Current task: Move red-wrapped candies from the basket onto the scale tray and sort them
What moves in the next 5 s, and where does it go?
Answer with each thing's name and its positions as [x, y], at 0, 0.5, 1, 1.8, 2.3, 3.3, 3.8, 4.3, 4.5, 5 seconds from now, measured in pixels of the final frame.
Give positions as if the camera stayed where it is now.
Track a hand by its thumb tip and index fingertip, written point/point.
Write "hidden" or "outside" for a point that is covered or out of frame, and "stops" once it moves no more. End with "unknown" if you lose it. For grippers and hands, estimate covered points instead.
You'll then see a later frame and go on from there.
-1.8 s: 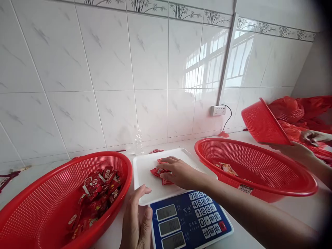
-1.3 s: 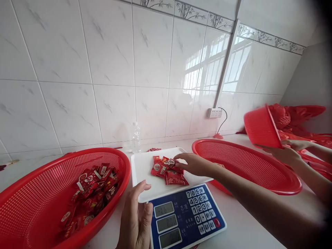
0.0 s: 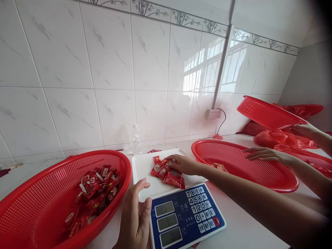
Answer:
bunch of red-wrapped candies: [174, 178] [172, 180] [167, 169] [169, 167] [170, 169] [168, 168] [158, 170] [181, 153] hidden hidden
right hand: [167, 164]/[164, 160] [158, 182]/[153, 162] [156, 166]/[154, 159] [167, 149]/[167, 147] [168, 164]/[167, 160] [177, 150]/[177, 146] [148, 169]/[147, 162] [174, 150]/[174, 146] [196, 144]/[197, 140] [173, 153]/[172, 147]

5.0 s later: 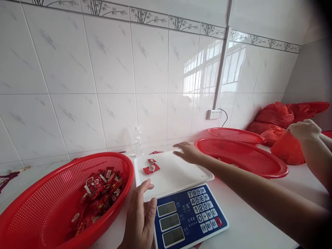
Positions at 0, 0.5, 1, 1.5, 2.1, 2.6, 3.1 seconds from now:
left hand: [152, 197]/[150, 183] [151, 196]/[150, 182] [153, 197]/[151, 183] [156, 203]/[155, 187] [135, 175]/[136, 172] [108, 217]/[116, 191] [107, 197]/[101, 199]
right hand: [174, 154]/[173, 148] [148, 173]/[146, 167] [192, 147]/[192, 143] [190, 156]/[187, 151] [188, 193]/[182, 189] [195, 192]/[189, 187] [194, 192]/[187, 188]

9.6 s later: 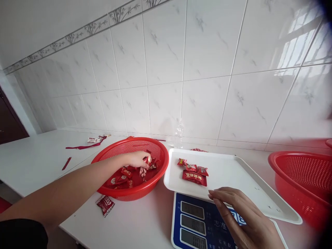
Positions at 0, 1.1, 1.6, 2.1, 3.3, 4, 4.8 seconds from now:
red snack packets with gold edges: [147, 161] [199, 167] [212, 169] [201, 171] stops
small red-wrapped candy: hidden hidden hidden hidden [138, 170] [202, 160] [218, 172]
left hand: [149, 170]/[149, 166] [203, 171]/[193, 157] [229, 171]/[213, 156] [194, 145]/[192, 147] [143, 172]/[141, 170] [202, 154]/[203, 153] [227, 177]/[223, 167]
right hand: [217, 201]/[209, 195] [226, 199]/[214, 197] [249, 192]/[240, 185] [271, 185]/[261, 177] [243, 191]/[239, 184] [250, 185]/[241, 179] [253, 185]/[241, 179]

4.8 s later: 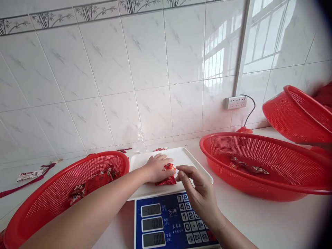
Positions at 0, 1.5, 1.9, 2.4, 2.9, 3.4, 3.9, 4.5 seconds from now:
left hand: [175, 169]/[173, 161] [128, 207]/[130, 192] [128, 206]/[131, 191] [134, 214]/[135, 196] [143, 223]/[145, 203] [168, 174]/[169, 163] [161, 144]/[159, 135] [151, 158]/[157, 139]
right hand: [180, 171]/[175, 170] [222, 205]/[219, 192] [220, 203]/[219, 194] [218, 202]/[217, 193] [215, 218]/[214, 199] [148, 175]/[119, 178] [149, 145]/[115, 158] [149, 149]/[120, 146]

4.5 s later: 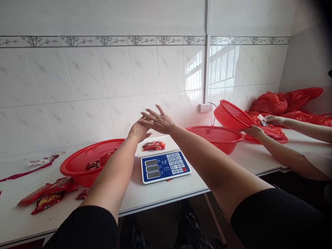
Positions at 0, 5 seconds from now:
left hand: [151, 133]/[156, 122] [152, 156]/[155, 158]
right hand: [151, 124]/[137, 119] [158, 148]/[155, 139]

